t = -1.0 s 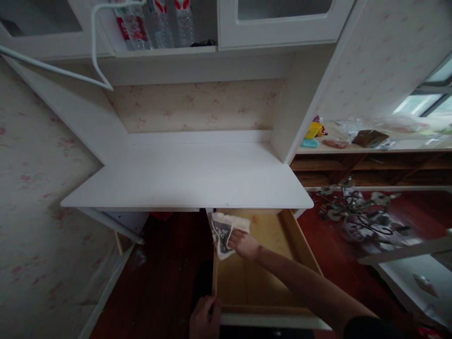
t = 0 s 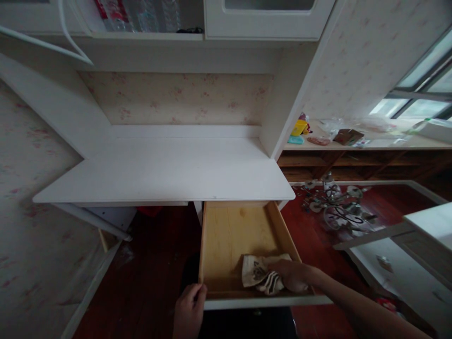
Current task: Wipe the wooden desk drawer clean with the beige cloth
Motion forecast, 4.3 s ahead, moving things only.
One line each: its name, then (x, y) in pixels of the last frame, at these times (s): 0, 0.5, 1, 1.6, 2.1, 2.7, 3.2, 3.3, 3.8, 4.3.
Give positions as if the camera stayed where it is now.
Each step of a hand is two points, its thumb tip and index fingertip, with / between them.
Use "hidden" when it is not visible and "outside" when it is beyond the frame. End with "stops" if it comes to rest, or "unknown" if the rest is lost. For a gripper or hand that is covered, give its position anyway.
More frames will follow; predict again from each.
beige patterned cloth: (263, 273) (219, 269) (197, 260) (197, 221) (227, 290) (297, 255) (270, 214) (267, 211) (294, 275) (220, 290)
left hand: (204, 287)/(207, 291) (202, 290)/(205, 295) (199, 301)/(203, 296) (196, 302)/(190, 292) (197, 304)/(190, 309) (202, 298)/(199, 305) (201, 297)/(197, 302) (201, 297)/(197, 302) (203, 298)/(197, 305) (165, 309)/(167, 297)
right hand: (287, 282)/(268, 277) (222, 274)/(213, 268) (211, 281)/(200, 275) (207, 232)/(194, 220) (258, 293)/(240, 298) (330, 281)/(299, 261) (276, 219)/(268, 215) (275, 216)/(266, 211) (313, 288)/(287, 267) (212, 326)/(202, 307)

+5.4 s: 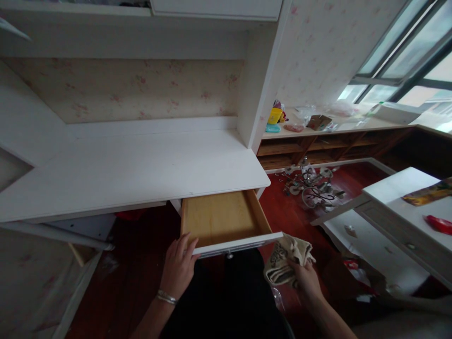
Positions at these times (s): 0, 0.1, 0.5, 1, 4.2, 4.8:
beige patterned cloth: (287, 259) (281, 251) (243, 222) (237, 203) (243, 197) (189, 152)
wooden drawer with white front: (225, 222) (224, 218) (219, 203) stops
left hand: (195, 252)/(197, 239) (195, 242)/(197, 229) (195, 198)/(197, 185) (170, 188)/(168, 180) unknown
right hand: (287, 260)/(290, 253) (280, 251)/(284, 245) (247, 219)/(247, 217) (238, 197)/(242, 194) (243, 191)/(246, 186) (193, 151)/(191, 147)

